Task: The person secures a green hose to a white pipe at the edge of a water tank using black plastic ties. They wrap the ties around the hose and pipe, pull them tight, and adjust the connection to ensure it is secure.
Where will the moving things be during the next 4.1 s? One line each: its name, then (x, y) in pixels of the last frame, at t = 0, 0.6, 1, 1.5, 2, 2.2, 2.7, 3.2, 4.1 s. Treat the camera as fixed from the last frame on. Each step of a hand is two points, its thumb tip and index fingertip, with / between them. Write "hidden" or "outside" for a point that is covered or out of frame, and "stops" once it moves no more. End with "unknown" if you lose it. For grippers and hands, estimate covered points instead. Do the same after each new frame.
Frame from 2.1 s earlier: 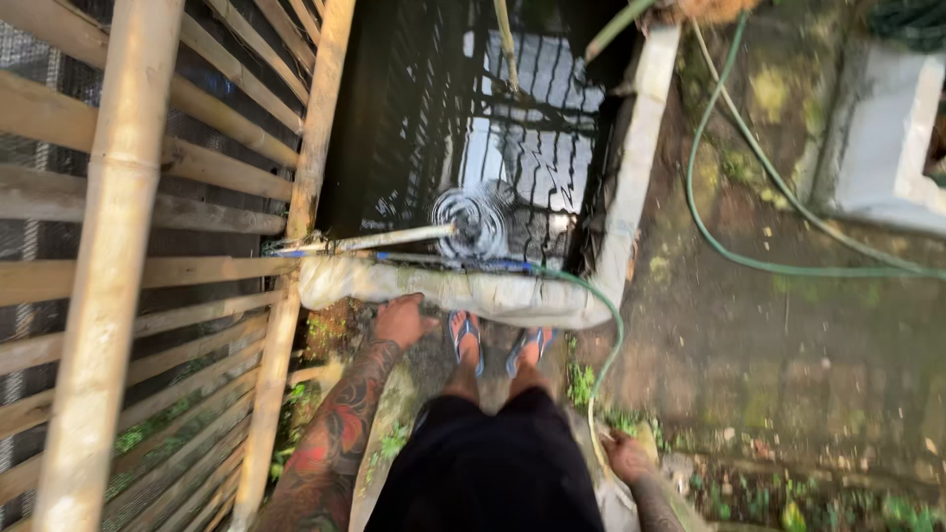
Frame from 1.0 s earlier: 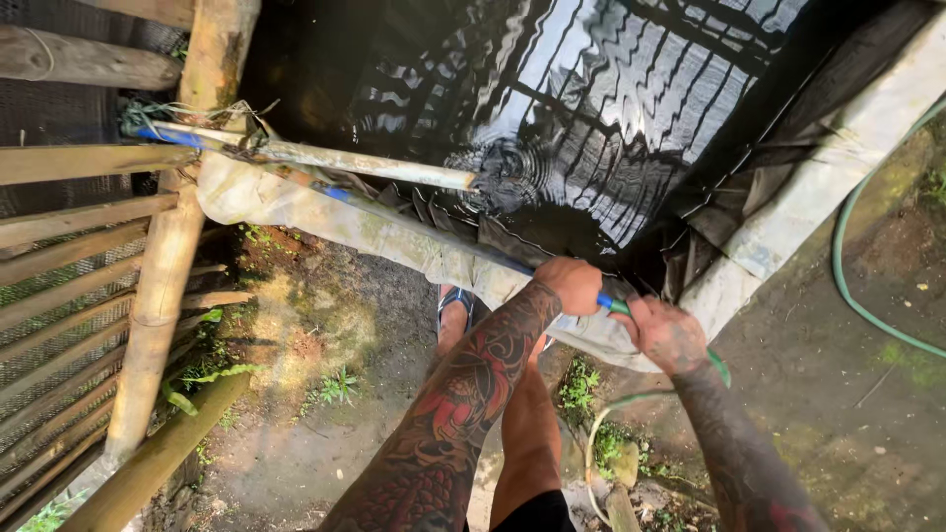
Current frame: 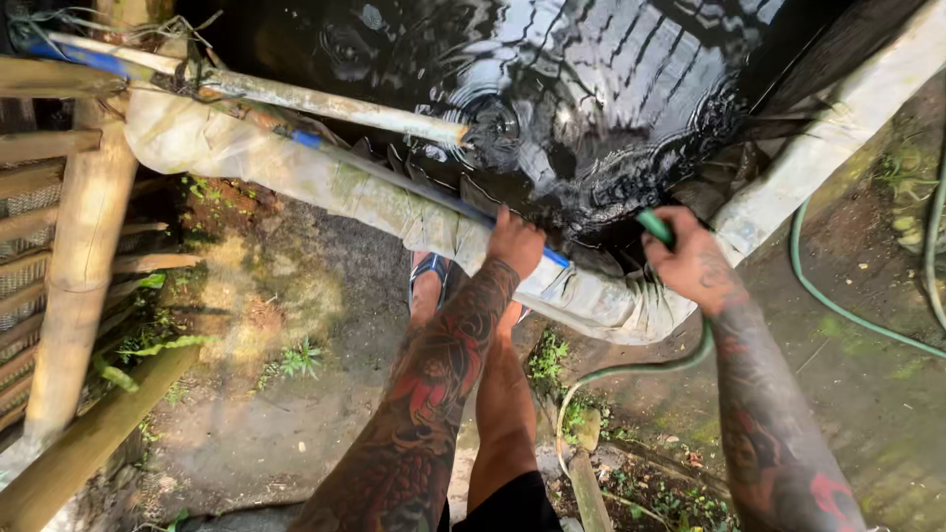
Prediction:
green hose: (662, 232) (605, 198) (641, 208) (653, 221) (513, 176) (473, 185) (519, 209) (529, 201) (467, 201)
left hand: (542, 234)/(540, 235) (506, 238)/(503, 211) (506, 212)/(516, 208) (504, 208)/(509, 208) (499, 209)/(502, 187) (506, 226)/(497, 211) (562, 254)/(566, 235) (546, 234)/(553, 219) (487, 242)/(484, 231)
right hand: (646, 242)/(654, 222) (591, 205)/(601, 182) (625, 212)/(636, 194) (633, 213)/(647, 196) (498, 190)/(505, 166) (460, 196)/(467, 172) (552, 205)/(541, 178) (541, 285)/(542, 285) (549, 332)/(546, 311)

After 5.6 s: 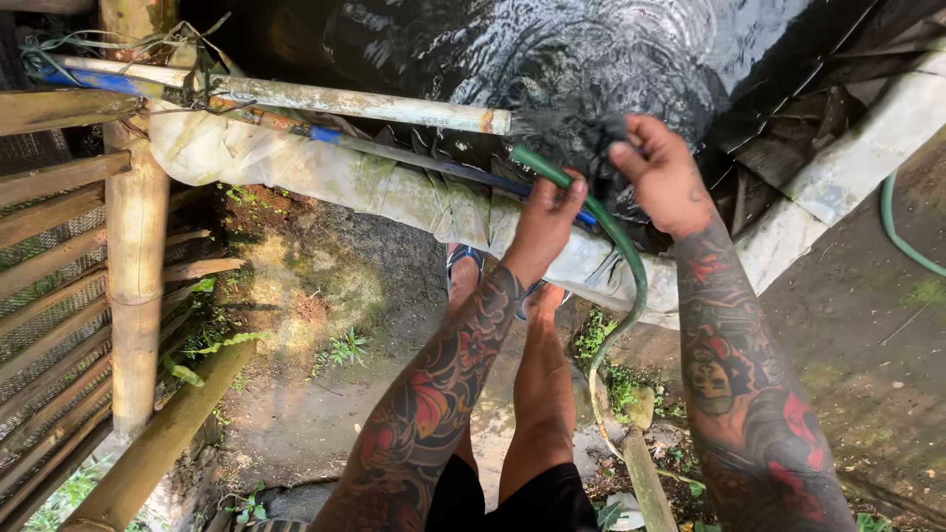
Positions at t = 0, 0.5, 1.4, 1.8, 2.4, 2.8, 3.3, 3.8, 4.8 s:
green hose: (554, 174) (565, 182) (581, 212) (592, 211) (627, 220) (611, 221) (577, 229) (582, 226) (545, 227)
crumpled black plastic wrap: (588, 145) (648, 189) (645, 225) (646, 239) (706, 239) (704, 236) (651, 224) (650, 211) (621, 209)
small brown strip: hidden hidden hidden hidden (726, 225) (767, 244) (724, 283) (735, 274) hidden
left hand: (588, 182)/(583, 169) (608, 206)/(591, 195) (618, 211)/(628, 216) (634, 214)/(642, 214) (682, 247)/(668, 213) (655, 215)/(653, 216) (618, 219)/(615, 223) (624, 225)/(621, 224) (561, 197)/(579, 188)
right hand: (602, 144)/(600, 120) (660, 178)/(666, 132) (640, 256)/(660, 186) (653, 251)/(661, 225) (733, 238)/(739, 228) (859, 237)/(815, 235) (749, 250)/(765, 258) (723, 266)/(751, 254) (646, 203)/(656, 192)

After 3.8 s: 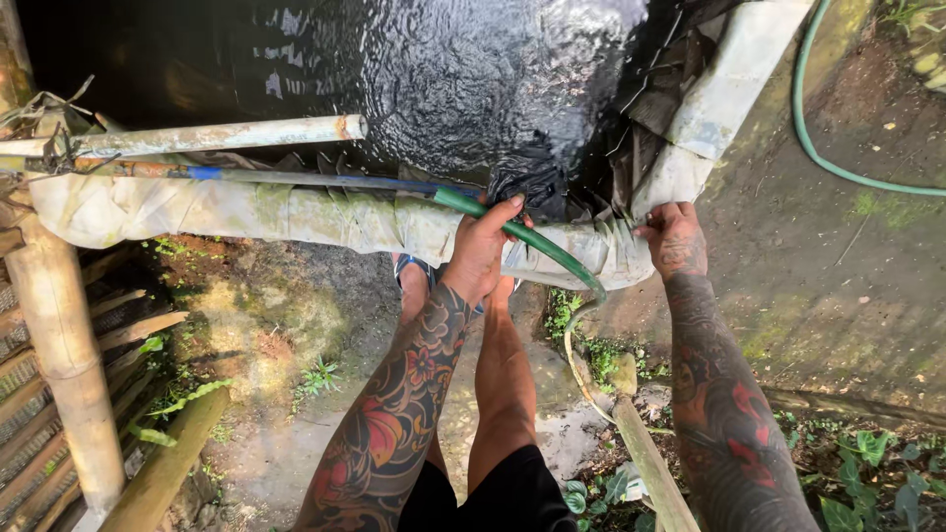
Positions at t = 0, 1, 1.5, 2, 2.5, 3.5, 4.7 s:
green hose: (477, 210) (447, 218) (446, 210) (458, 215) (453, 210) (460, 218) (417, 169)
crumpled black plastic wrap: (528, 183) (504, 185) (546, 174) (582, 155) (513, 183) (445, 202) (435, 175)
small brown strip: (639, 226) hidden hidden hidden (645, 249) stops
left hand: (514, 201)/(514, 201) (454, 187)/(471, 175) (450, 172)/(471, 182) (490, 209)/(491, 192) (480, 210)/(480, 198) (403, 132)/(415, 127) (409, 168)/(409, 177)
right hand: (627, 221)/(650, 204) (528, 176)/(537, 164) (616, 130)/(607, 130) (646, 91)/(649, 84) (501, 202)/(524, 166) (475, 231)/(469, 203) (461, 176)/(460, 161)

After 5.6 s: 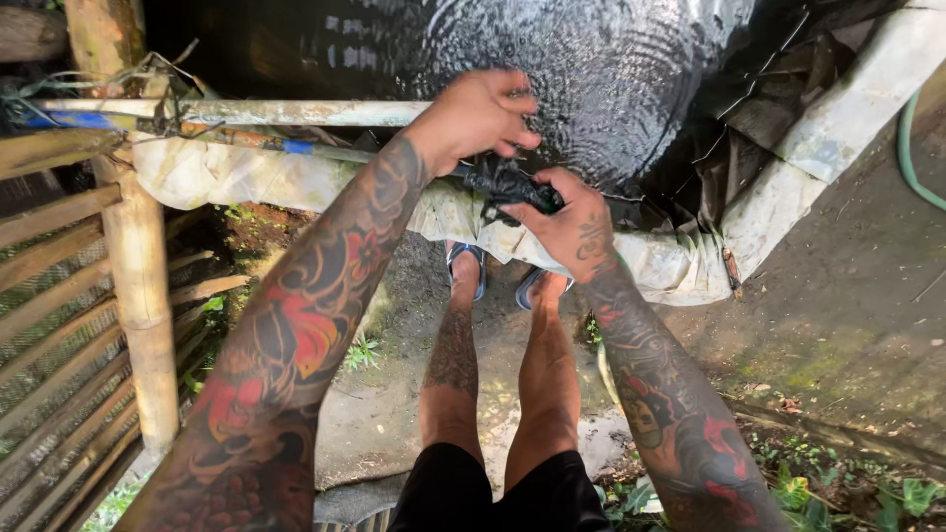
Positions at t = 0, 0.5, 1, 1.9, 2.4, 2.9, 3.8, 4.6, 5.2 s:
green hose: (510, 199) (528, 195) (512, 206) (504, 141) (506, 152) (517, 126) (509, 128) (506, 150) (499, 144)
crumpled black plastic wrap: (510, 186) (528, 191) (520, 203) (513, 150) (517, 152) (531, 140) (518, 135) (494, 147) (485, 145)
left hand: (528, 116)/(526, 83) (503, 165)/(526, 173) (516, 178)/(514, 168) (502, 135)/(503, 131) (513, 177)/(505, 140) (468, 145)/(460, 108) (474, 140)/(467, 113) (470, 157)/(470, 126) (466, 149)/(476, 127)
right hand: (511, 208)/(538, 179) (558, 173)/(557, 194) (550, 189)/(549, 205) (498, 179)/(521, 128) (513, 157)/(521, 140) (515, 130)/(533, 120) (506, 129)/(523, 121) (483, 152)/(494, 137) (470, 147)/(485, 130)

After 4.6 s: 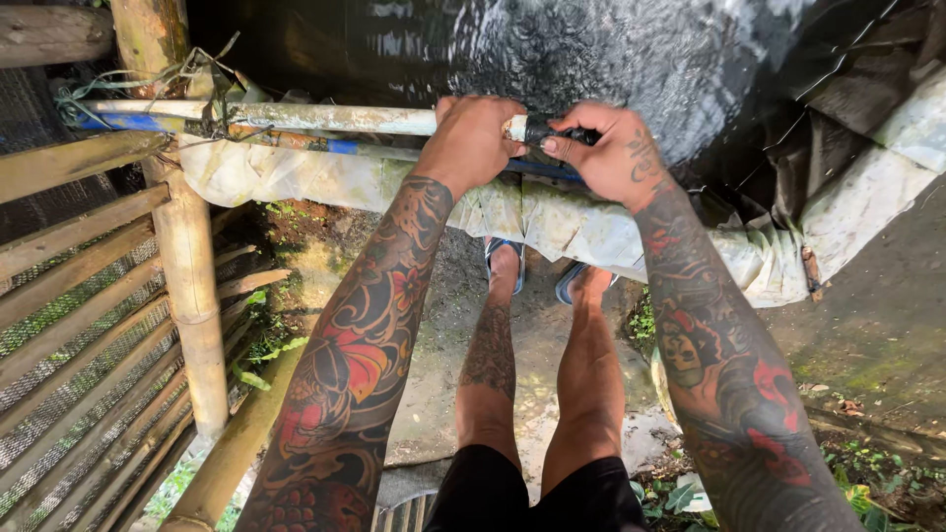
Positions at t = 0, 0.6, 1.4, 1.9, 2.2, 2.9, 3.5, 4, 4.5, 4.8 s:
green hose: (569, 143) (560, 137) (613, 173) (613, 173) (573, 144) (577, 158) (608, 166) stops
crumpled black plastic wrap: (554, 140) (542, 138) (557, 148) (557, 148) (543, 134) (534, 136) (546, 136) stops
left hand: (524, 150)/(524, 116) (519, 141)/(530, 117) (522, 178)/(518, 77) (538, 178)/(537, 87) (519, 143)/(520, 117) (520, 139)/(521, 124) (364, 385)/(336, 321) (353, 515)/(333, 450) outside outside
right hand: (541, 145)/(552, 128) (524, 139)/(541, 121) (588, 174)/(648, 49) (604, 169)/(632, 109) (547, 145)/(550, 103) (538, 152)/(542, 97) outside outside outside outside

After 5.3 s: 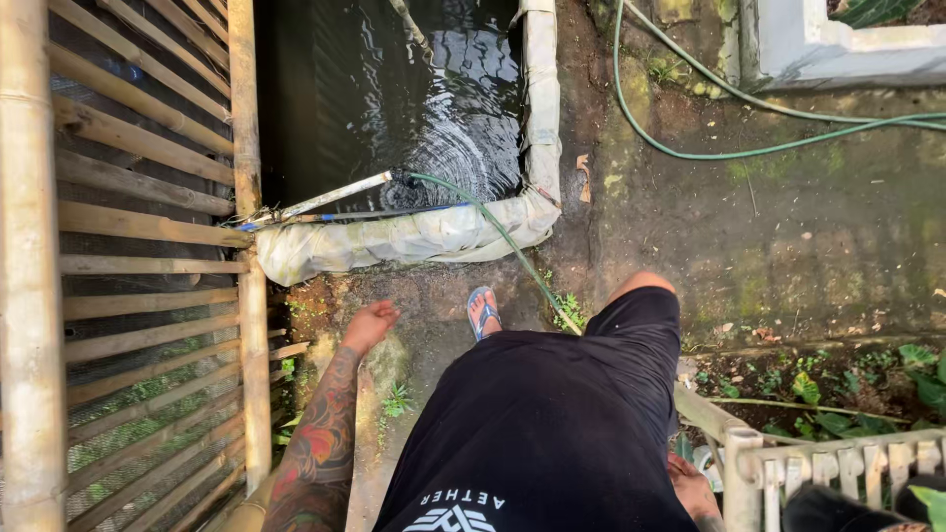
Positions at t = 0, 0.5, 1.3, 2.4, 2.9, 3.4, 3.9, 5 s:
white pipe: (330, 197) (330, 197) (330, 197) (330, 197) (330, 197) (349, 195) (358, 194) (375, 192)
left hand: (405, 308)/(397, 298) (420, 345)/(417, 346) (569, 278)/(557, 286) (562, 245)/(555, 252) (520, 206)/(518, 213) (360, 163)/(376, 171) (364, 163)/(374, 165) (477, 142)/(472, 154)
right hand: (659, 444)/(658, 456) (734, 288)/(737, 297) (797, 229)/(795, 240) (431, 144)/(425, 145) (385, 166)/(388, 167) (386, 172)/(384, 166) (384, 172)/(393, 180) (444, 131)/(450, 143)

